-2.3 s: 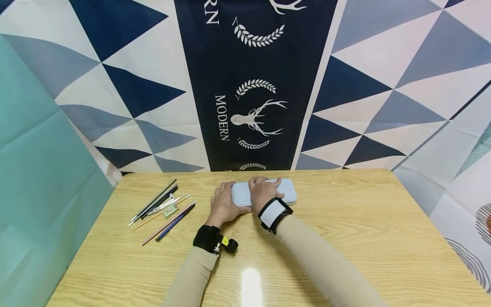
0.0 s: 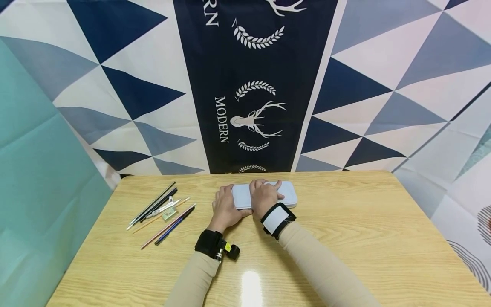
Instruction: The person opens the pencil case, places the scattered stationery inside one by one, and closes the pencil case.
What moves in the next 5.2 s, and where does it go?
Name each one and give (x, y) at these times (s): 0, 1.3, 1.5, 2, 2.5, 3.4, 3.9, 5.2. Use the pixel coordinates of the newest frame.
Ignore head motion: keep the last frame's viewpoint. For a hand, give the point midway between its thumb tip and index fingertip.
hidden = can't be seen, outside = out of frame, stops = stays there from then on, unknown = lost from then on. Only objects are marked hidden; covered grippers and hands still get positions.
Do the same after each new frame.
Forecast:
right hand: (263, 191) (264, 195) (264, 195) (266, 189) (266, 191) (263, 197) (267, 196) (270, 171)

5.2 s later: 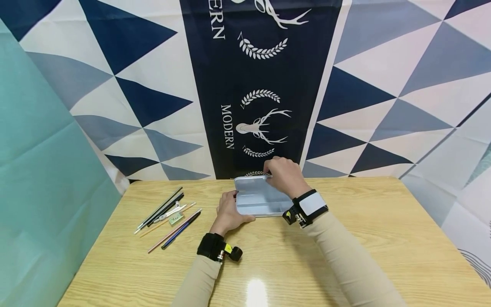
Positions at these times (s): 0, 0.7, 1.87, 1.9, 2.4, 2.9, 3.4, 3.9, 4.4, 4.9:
right hand: (274, 176) (274, 171) (281, 172) (282, 171) (291, 168) (302, 181) (302, 189) (303, 196) stops

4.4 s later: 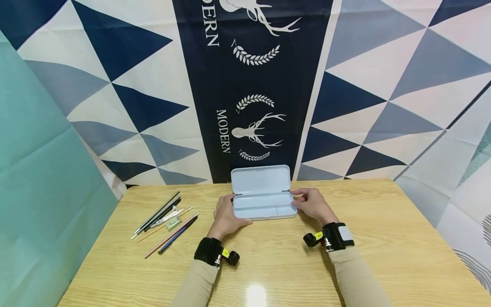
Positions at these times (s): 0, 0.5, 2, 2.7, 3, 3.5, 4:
left hand: (250, 207) (250, 207) (245, 188) (205, 190) (196, 190) (165, 201) (157, 212)

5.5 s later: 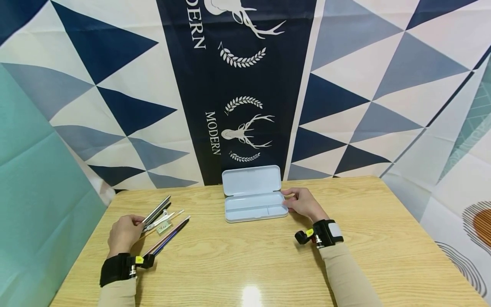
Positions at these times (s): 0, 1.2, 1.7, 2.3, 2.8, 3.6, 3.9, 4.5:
silver-gray pencil: (148, 217) (149, 218) (152, 216) (158, 202) (161, 189) (176, 190) (180, 187) (186, 189)
left hand: (150, 223) (150, 224) (153, 219) (156, 206) (157, 195) (172, 194) (175, 192) (182, 192)

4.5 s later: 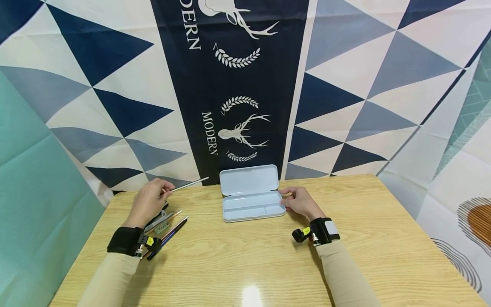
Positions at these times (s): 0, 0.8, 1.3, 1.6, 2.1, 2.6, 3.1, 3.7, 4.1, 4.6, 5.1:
silver-gray pencil: (181, 188) (196, 189) (212, 190) (223, 193) (233, 195) (244, 198) (249, 200) (253, 198) (254, 200) (254, 203) (255, 205)
left hand: (179, 192) (196, 194) (211, 194) (221, 196) (232, 198) (241, 200) (248, 201) (251, 201) (252, 201) stops

